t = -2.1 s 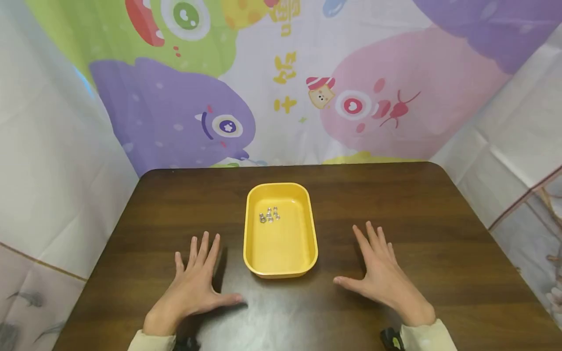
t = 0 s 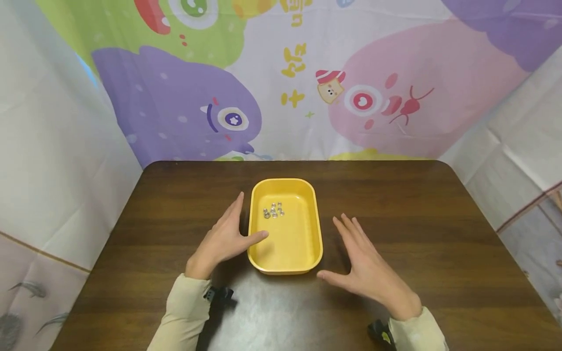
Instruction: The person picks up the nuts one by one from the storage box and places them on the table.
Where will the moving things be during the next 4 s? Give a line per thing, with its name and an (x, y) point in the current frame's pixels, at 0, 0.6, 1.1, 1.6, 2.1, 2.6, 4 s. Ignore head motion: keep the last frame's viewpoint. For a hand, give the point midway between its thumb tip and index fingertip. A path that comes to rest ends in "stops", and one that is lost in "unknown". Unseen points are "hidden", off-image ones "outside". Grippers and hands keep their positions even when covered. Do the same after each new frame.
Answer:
left hand: (253, 210) (256, 205) (258, 213) (252, 221) stops
right hand: (321, 241) (312, 237) (306, 236) (307, 235) (313, 223) (312, 206) (294, 192)

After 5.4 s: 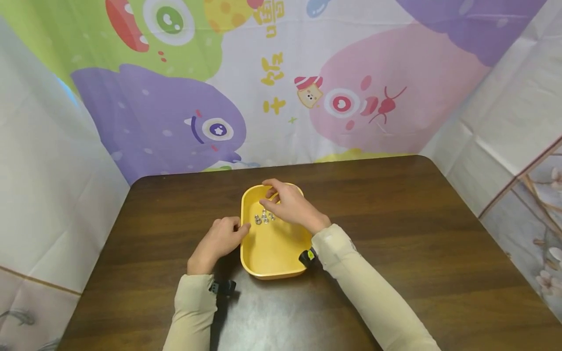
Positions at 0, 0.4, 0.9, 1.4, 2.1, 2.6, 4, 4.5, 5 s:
small silver hex nut: (258, 222) (258, 222) (258, 222) (258, 222) (258, 222) (255, 225) (260, 210) (271, 202) (297, 191)
right hand: (260, 191) (257, 193) (256, 200) (257, 212) (256, 220) (254, 226) (260, 210) (269, 204) (294, 192)

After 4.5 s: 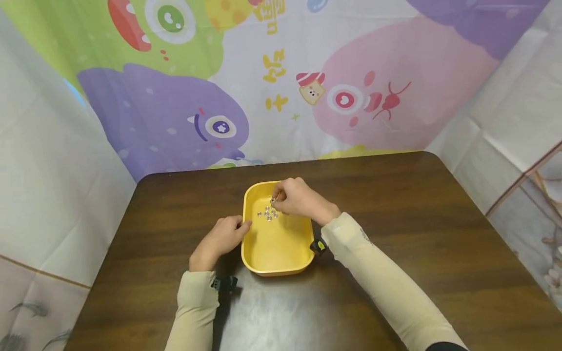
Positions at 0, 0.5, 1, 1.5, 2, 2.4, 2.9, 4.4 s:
small silver hex nut: (273, 200) (299, 189) (322, 195) (328, 205) (332, 209) stops
right hand: (271, 201) (296, 190) (317, 196) (323, 205) (327, 208) (328, 210) (328, 210) (313, 173)

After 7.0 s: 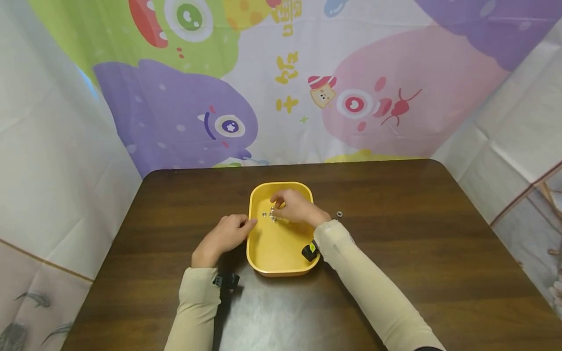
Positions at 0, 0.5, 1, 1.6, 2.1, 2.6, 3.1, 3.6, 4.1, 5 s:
small silver hex nut: (274, 219) (274, 219) (273, 222) (272, 223) (272, 214) (286, 200) (309, 188) (333, 190) (344, 203) (346, 213)
right hand: (270, 206) (271, 215) (271, 219) (271, 221) (271, 212) (283, 200) (305, 189) (330, 190) (340, 202) (343, 213)

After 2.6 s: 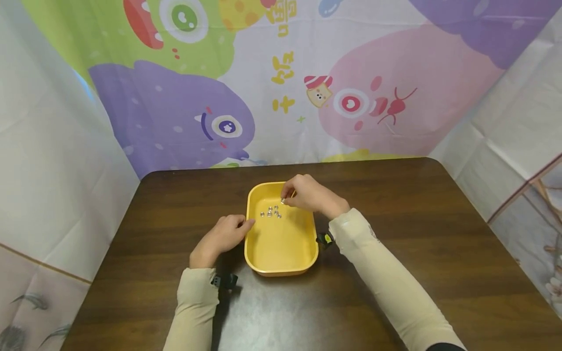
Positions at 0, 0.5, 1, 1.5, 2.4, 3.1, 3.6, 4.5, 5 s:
small silver hex nut: (283, 200) (306, 187) (330, 189) (341, 202) (344, 213) stops
right hand: (281, 200) (302, 188) (327, 190) (338, 201) (340, 212) (339, 212) (339, 210) (319, 191) (303, 186)

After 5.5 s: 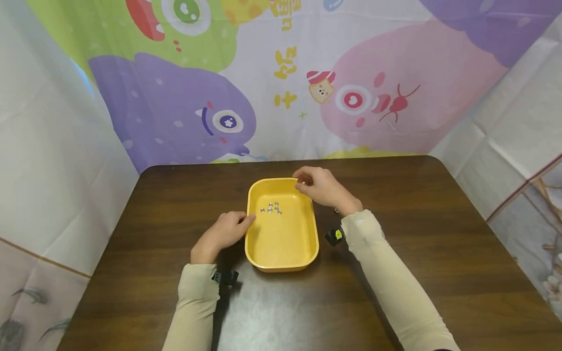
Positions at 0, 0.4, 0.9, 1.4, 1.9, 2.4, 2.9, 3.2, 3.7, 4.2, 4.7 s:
small silver hex nut: (270, 210) (270, 210) (270, 210) (270, 210) (270, 210) (270, 210) (271, 212) (269, 208) (271, 198) (283, 193) (300, 183)
right hand: (292, 182) (280, 184) (269, 190) (266, 198) (267, 204) (268, 209) (268, 211) (267, 208) (268, 198) (280, 193) (294, 185)

